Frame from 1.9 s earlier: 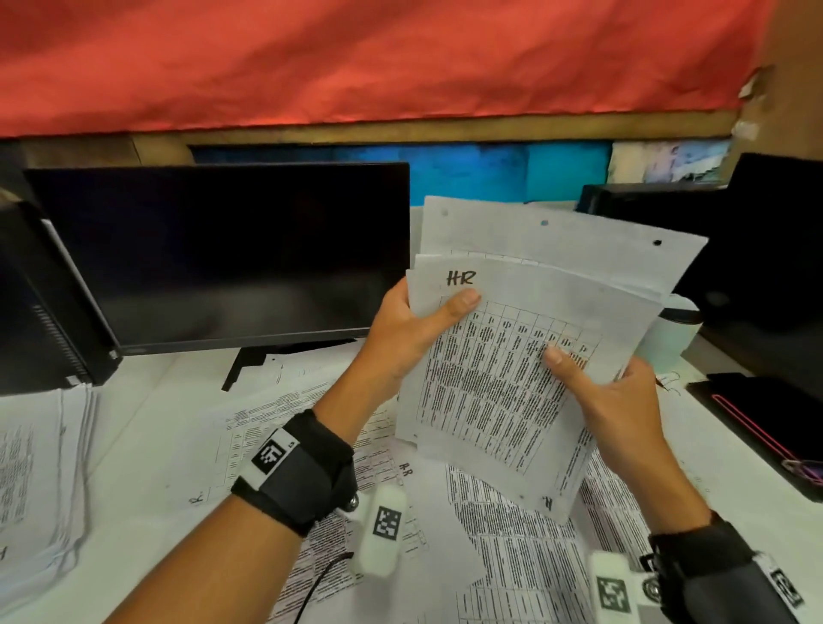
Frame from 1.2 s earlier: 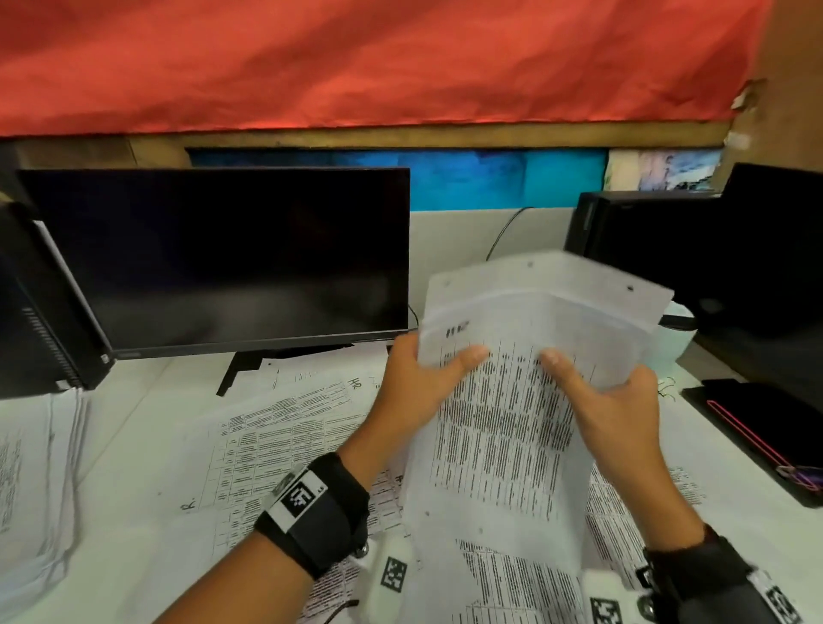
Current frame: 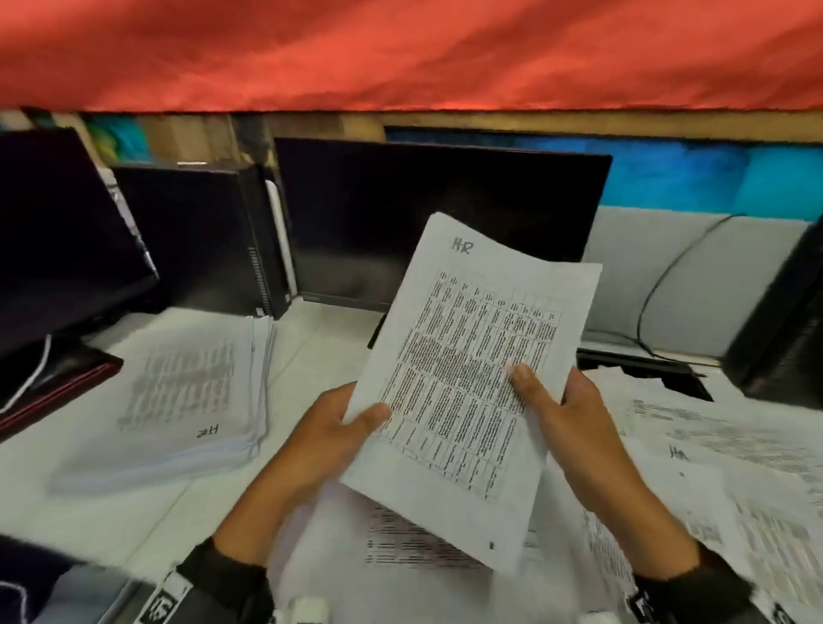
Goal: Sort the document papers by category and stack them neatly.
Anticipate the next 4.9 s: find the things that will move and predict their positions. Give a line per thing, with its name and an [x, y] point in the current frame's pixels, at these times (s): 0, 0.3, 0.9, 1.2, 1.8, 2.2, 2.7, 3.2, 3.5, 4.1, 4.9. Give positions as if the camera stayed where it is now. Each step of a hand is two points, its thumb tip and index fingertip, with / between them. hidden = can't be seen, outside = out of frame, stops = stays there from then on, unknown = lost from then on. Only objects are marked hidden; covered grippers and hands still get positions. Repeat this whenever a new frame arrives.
paper stack marked HR: [465, 386] [252, 359] [212, 401] [204, 402] stops
bunch of printed HR sheets: [444, 442] [444, 442] [444, 442] [444, 442] [446, 461] [441, 447] [435, 451] [560, 376] [726, 572] [626, 589] [523, 550]
printed sheet marked HR: hidden hidden hidden hidden hidden hidden hidden hidden hidden [797, 583] [759, 583]
left hand: [386, 403]/[398, 393] [163, 415]/[173, 405] [173, 435]/[116, 419] [357, 485]/[337, 450] [445, 616]/[441, 496] [446, 573]/[433, 479] [438, 529]/[424, 468] [427, 480]/[412, 442] [508, 544]/[476, 484] [537, 545]/[488, 470] [469, 537]/[455, 493]
right hand: [521, 363]/[516, 346] [367, 537]/[378, 521] [378, 540]/[382, 520] [452, 506]/[460, 453] [438, 363]/[430, 363] [429, 370]/[426, 364] [438, 427]/[439, 400] [621, 385]/[613, 369] [786, 579]/[794, 585] [671, 612]/[717, 539] [793, 608]/outside

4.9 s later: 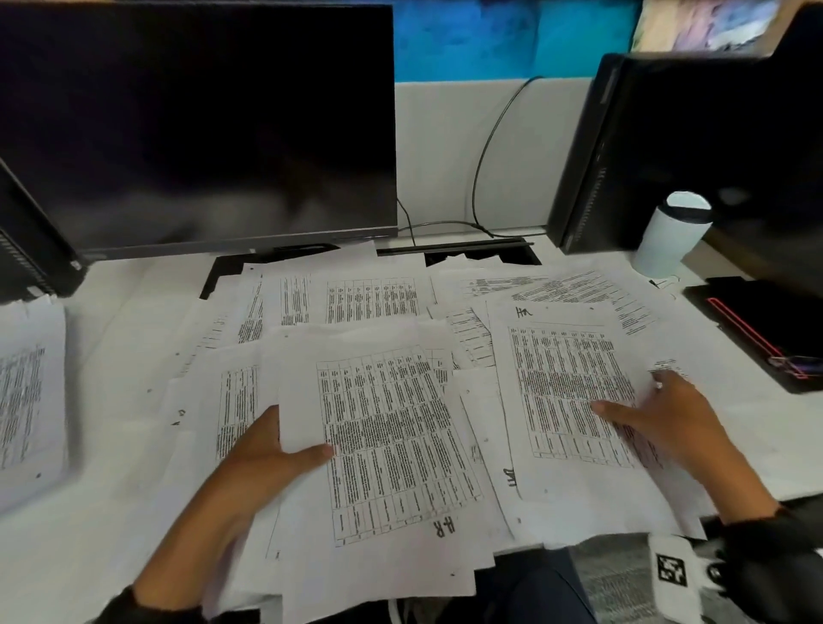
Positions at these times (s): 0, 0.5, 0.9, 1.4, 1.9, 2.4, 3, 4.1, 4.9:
bunch of printed HR sheets: [386, 444] [365, 451] [315, 452] [325, 446] [311, 445] [317, 438] [396, 422] [372, 190] [349, 290]
printed sheet marked HR: [572, 396] [472, 386] [394, 422] [416, 316] [307, 419] [312, 414] [391, 404] [378, 177] [349, 289]
left hand: [332, 453]/[316, 418] [310, 446]/[315, 420] [249, 455]/[259, 436] [237, 458]/[224, 442] [226, 441]/[197, 442] [253, 447]/[233, 425] [247, 443]/[231, 408] [245, 257]/[185, 182] [271, 299]/[225, 243]
right hand: [591, 406]/[642, 386] [520, 382]/[514, 373] [415, 411]/[414, 388] [471, 332]/[454, 326] [353, 417]/[406, 374] [340, 403]/[366, 372] [404, 414]/[408, 378] [345, 222]/[382, 178] [356, 288]/[368, 263]

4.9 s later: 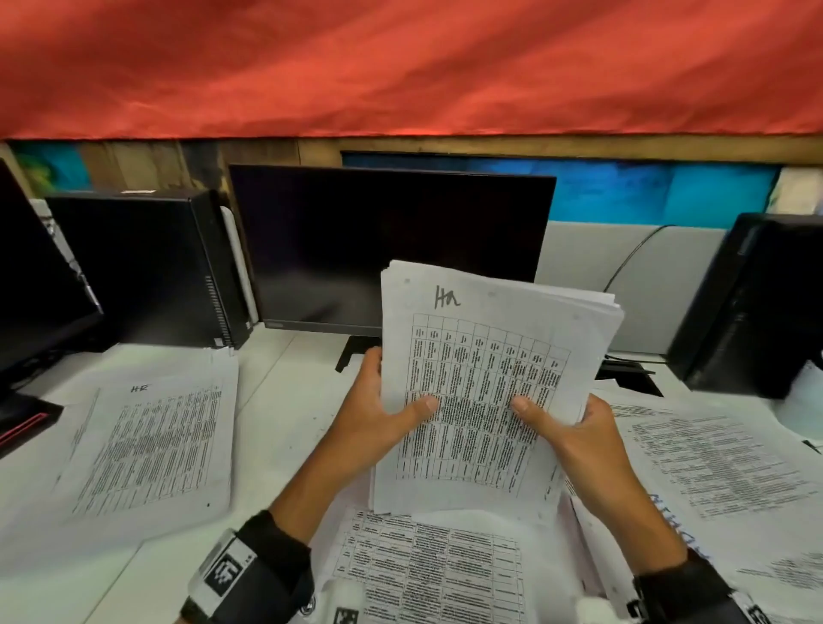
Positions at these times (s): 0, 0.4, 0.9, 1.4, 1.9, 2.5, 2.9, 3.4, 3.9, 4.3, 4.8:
bunch of printed HR sheets: [478, 392] [459, 408] [472, 366] [397, 398] [172, 433] [168, 441] stops
printed sheet marked HR: [482, 392] [458, 408] [472, 366] [396, 398] [171, 433] [167, 441] stops
paper bunch marked ADMIN in blue: [714, 470] [714, 470] [714, 470] [714, 470] [714, 470] [714, 470] [714, 470] [713, 488] [695, 516] [695, 552] [739, 499]
left hand: [439, 397]/[410, 345] [413, 401]/[385, 359] [417, 370]/[395, 341] [333, 430]/[326, 417] [116, 464]/[101, 467] [386, 490]/[366, 454] [620, 516]/[599, 477] [711, 484]/[633, 418] [661, 504]/[640, 447] [657, 529]/[626, 494] [699, 514]/[694, 465]
right hand: [514, 403]/[521, 379] [494, 391]/[493, 359] [480, 362]/[491, 346] [400, 394]/[407, 379] [268, 558]/[293, 506] [407, 560]/[406, 537] [772, 575]/[773, 574] outside outside outside outside

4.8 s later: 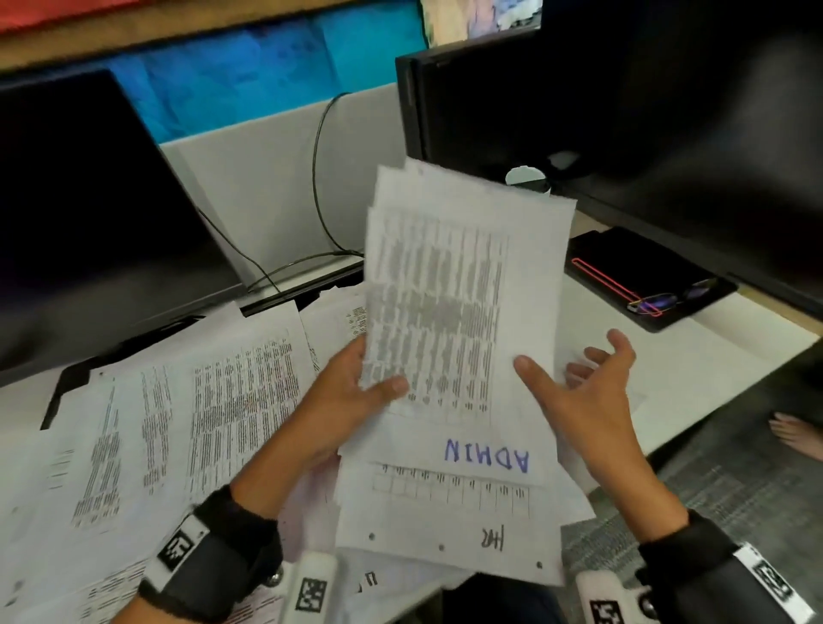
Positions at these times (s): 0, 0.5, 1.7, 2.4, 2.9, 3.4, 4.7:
paper bunch marked ADMIN in blue: [450, 347] [378, 166] [450, 314] [522, 384] [479, 397] [424, 439] [267, 442]
printed sheet marked Admin: [337, 322] [337, 322] [337, 322] [384, 329] [346, 269] [297, 429] [191, 430]
left hand: [406, 387]/[400, 341] [332, 232]/[299, 200] [164, 539]/[149, 487] [346, 384]/[357, 377] [296, 284]/[297, 260] [382, 492]/[397, 463] [164, 514]/[91, 481]
right hand: [521, 361]/[600, 324] [423, 194]/[426, 172] [454, 316]/[465, 308] [555, 371]/[547, 370] [503, 367]/[493, 370] [368, 346]/[374, 380] [220, 419]/[266, 351]

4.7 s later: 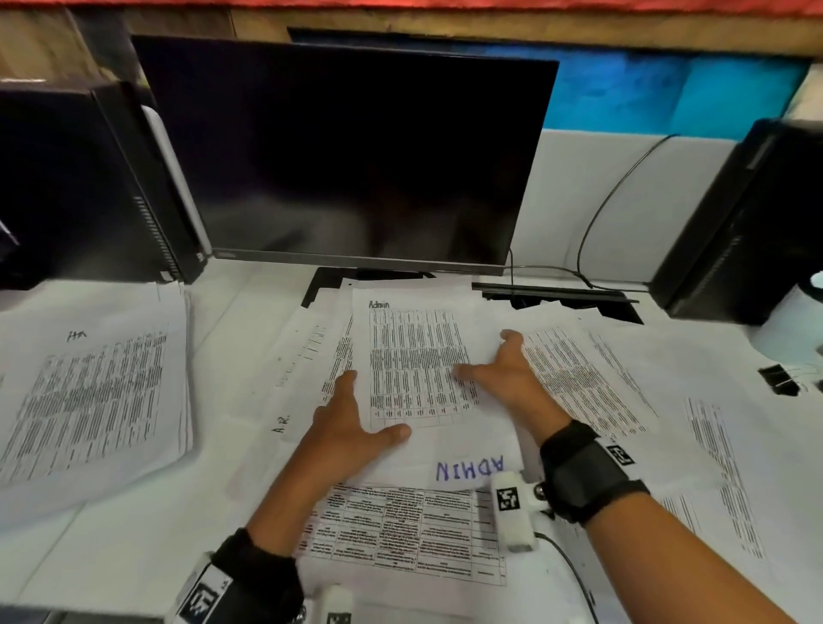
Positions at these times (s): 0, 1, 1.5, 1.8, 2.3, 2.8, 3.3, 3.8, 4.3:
paper bunch marked ADMIN in blue: [437, 405] [565, 420] [564, 426] [566, 420] [597, 358] [445, 410] [462, 291] [444, 318] [425, 346]
printed sheet marked Admin: [419, 367] [552, 387] [552, 396] [557, 390] [597, 298] [445, 371] [466, 270] [444, 315] [424, 343]
printed sheet marked HR: hidden [430, 366] [424, 359] [424, 367] [422, 407] hidden hidden hidden hidden
left hand: [409, 427]/[350, 368] [414, 409]/[349, 369] [373, 405]/[320, 368] [371, 414]/[353, 397] [414, 437]/[379, 421] [396, 430]/[383, 385] [402, 316]/[405, 290] [411, 267]/[389, 237] [362, 351]/[351, 334]
right hand: [453, 372]/[501, 333] [593, 403]/[607, 389] [593, 404]/[618, 393] [611, 399]/[629, 373] [660, 320]/[656, 296] [463, 404]/[503, 377] [503, 288]/[518, 274] [506, 260]/[520, 228] [445, 359]/[458, 332]

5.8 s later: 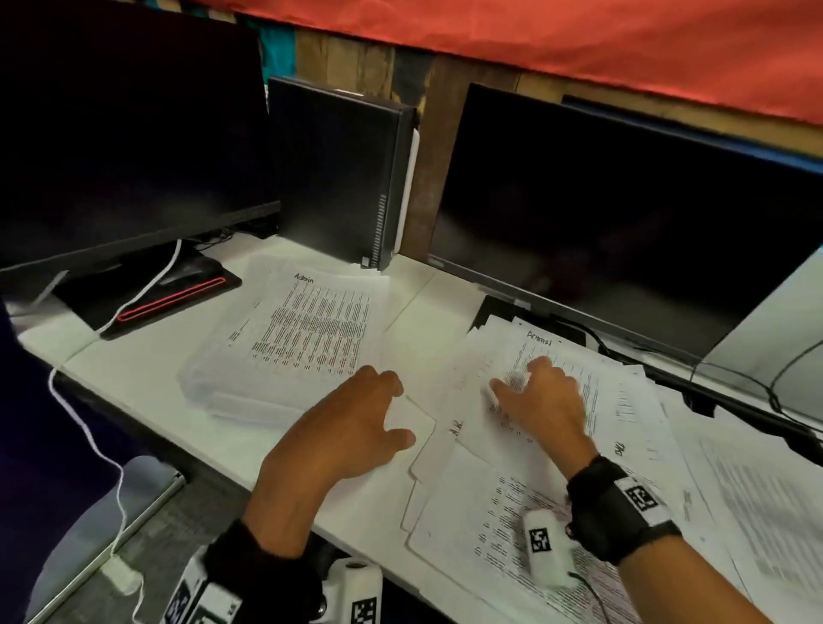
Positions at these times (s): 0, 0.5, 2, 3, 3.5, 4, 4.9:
printed sheet marked ADMIN in black: [547, 392] [533, 401] outside outside outside outside hidden
bunch of printed table sheets: [521, 540] [521, 540] [525, 533] [497, 541] [552, 440] [688, 519] outside
left hand: [416, 429]/[404, 384] [478, 473]/[469, 422] [592, 536]/[601, 462] [561, 493]/[568, 454] [546, 387]/[558, 380] [679, 456]/[666, 458] [748, 514]/[723, 467]
right hand: [490, 380]/[532, 366] [561, 422]/[615, 403] outside outside outside outside outside

